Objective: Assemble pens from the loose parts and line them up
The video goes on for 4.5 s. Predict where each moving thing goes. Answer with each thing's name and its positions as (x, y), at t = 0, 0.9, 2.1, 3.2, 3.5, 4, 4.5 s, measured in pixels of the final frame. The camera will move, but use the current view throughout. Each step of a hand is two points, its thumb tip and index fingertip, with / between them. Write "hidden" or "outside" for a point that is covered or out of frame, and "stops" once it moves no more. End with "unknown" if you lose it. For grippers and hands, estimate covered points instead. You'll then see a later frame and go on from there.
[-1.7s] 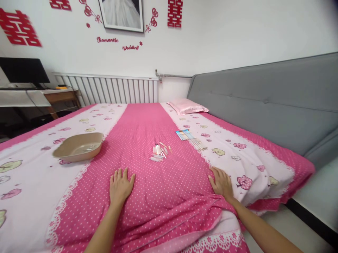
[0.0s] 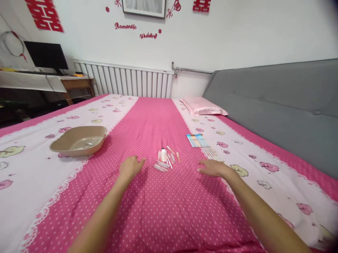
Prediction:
pink pen grip section: (159, 155) (159, 155) (159, 151) (168, 149) stops
white pen refill: (170, 162) (170, 162) (172, 163) (181, 134) (180, 134) (177, 136) (176, 138)
right hand: (200, 169)/(198, 165) (181, 149)/(181, 150) (174, 159)/(170, 161) (182, 135)/(188, 126) (181, 137)/(186, 126) (179, 138)/(182, 128) (176, 139)/(179, 129)

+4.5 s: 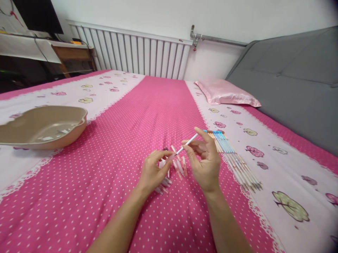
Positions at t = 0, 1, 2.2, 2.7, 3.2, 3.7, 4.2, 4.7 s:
pink pen grip section: (171, 158) (158, 147) (148, 144) (149, 144) (150, 145) (151, 145) (152, 145) (155, 146)
white pen refill: (187, 143) (158, 137) (146, 134) (148, 135) (148, 136) (150, 136) (151, 136) (155, 137)
translucent pen barrel: hidden hidden hidden hidden hidden hidden (192, 157) (193, 149)
bunch of translucent pen barrels: (164, 185) (164, 185) (159, 182) (191, 157) (190, 162) (188, 161) stops
left hand: (173, 159)/(174, 155) (161, 151)/(160, 146) (152, 147)/(149, 143) (153, 148)/(151, 143) (154, 147)/(151, 143) (155, 148)/(152, 144) (157, 148)/(153, 144) (160, 150)/(157, 146)
right hand: (188, 147)/(196, 127) (174, 154)/(172, 142) (163, 188)/(160, 181) (188, 158)/(194, 153) (200, 157)/(197, 157) (195, 160)/(197, 156) (192, 159)/(195, 155) (192, 152)/(194, 140)

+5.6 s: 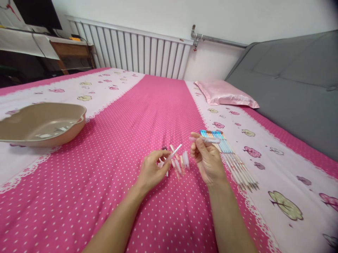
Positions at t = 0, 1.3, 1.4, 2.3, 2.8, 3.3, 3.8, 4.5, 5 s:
translucent pen barrel: (205, 140) (194, 138) (194, 138) (185, 143) stops
right hand: (197, 139)/(192, 135) (189, 144)/(206, 122) (189, 144)/(206, 122) (182, 147)/(195, 125) (181, 148)/(195, 125) (182, 149)/(194, 125) (181, 148)/(192, 126) (183, 148)/(190, 127) (179, 150)/(182, 133)

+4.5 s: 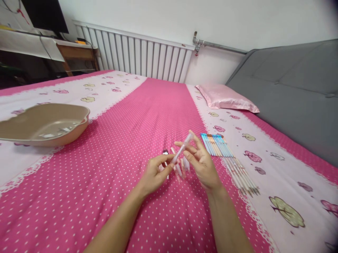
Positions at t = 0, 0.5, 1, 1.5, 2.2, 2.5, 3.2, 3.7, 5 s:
left hand: (175, 164)/(180, 158) (177, 166)/(181, 159) (177, 166)/(181, 160) (176, 165)/(182, 161) (179, 168)/(182, 160) (178, 166)/(183, 161) (178, 167)/(182, 161) (179, 169)/(183, 163) (177, 166)/(185, 174)
right hand: (185, 151)/(192, 130) (181, 153)/(184, 136) (180, 154)/(183, 137) (182, 154)/(183, 134) (181, 155)/(184, 138) (182, 154)/(182, 135) (184, 153)/(183, 136) (180, 156)/(180, 141) (179, 157)/(175, 142)

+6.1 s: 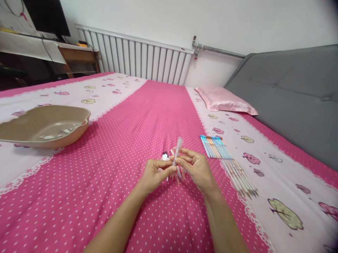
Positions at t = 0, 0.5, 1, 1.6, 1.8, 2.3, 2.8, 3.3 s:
pink pen grip section: (174, 163) (168, 161) (168, 160) (223, 183) (243, 195) (238, 189) (235, 185) (236, 186)
translucent pen barrel: (178, 147) (160, 139) (154, 140) (218, 165) (237, 180) (233, 174) (231, 172) (230, 173)
left hand: (177, 168)/(181, 169) (169, 156)/(174, 154) (165, 154)/(170, 152) (145, 182)/(136, 166) (135, 211)/(130, 185) (131, 226)/(126, 195) stops
right hand: (175, 159)/(173, 149) (175, 156)/(175, 145) (167, 164)/(168, 160) (225, 189)/(224, 182) (245, 202)/(241, 193) (240, 194)/(241, 193) (239, 189)/(239, 190) (242, 193)/(238, 190)

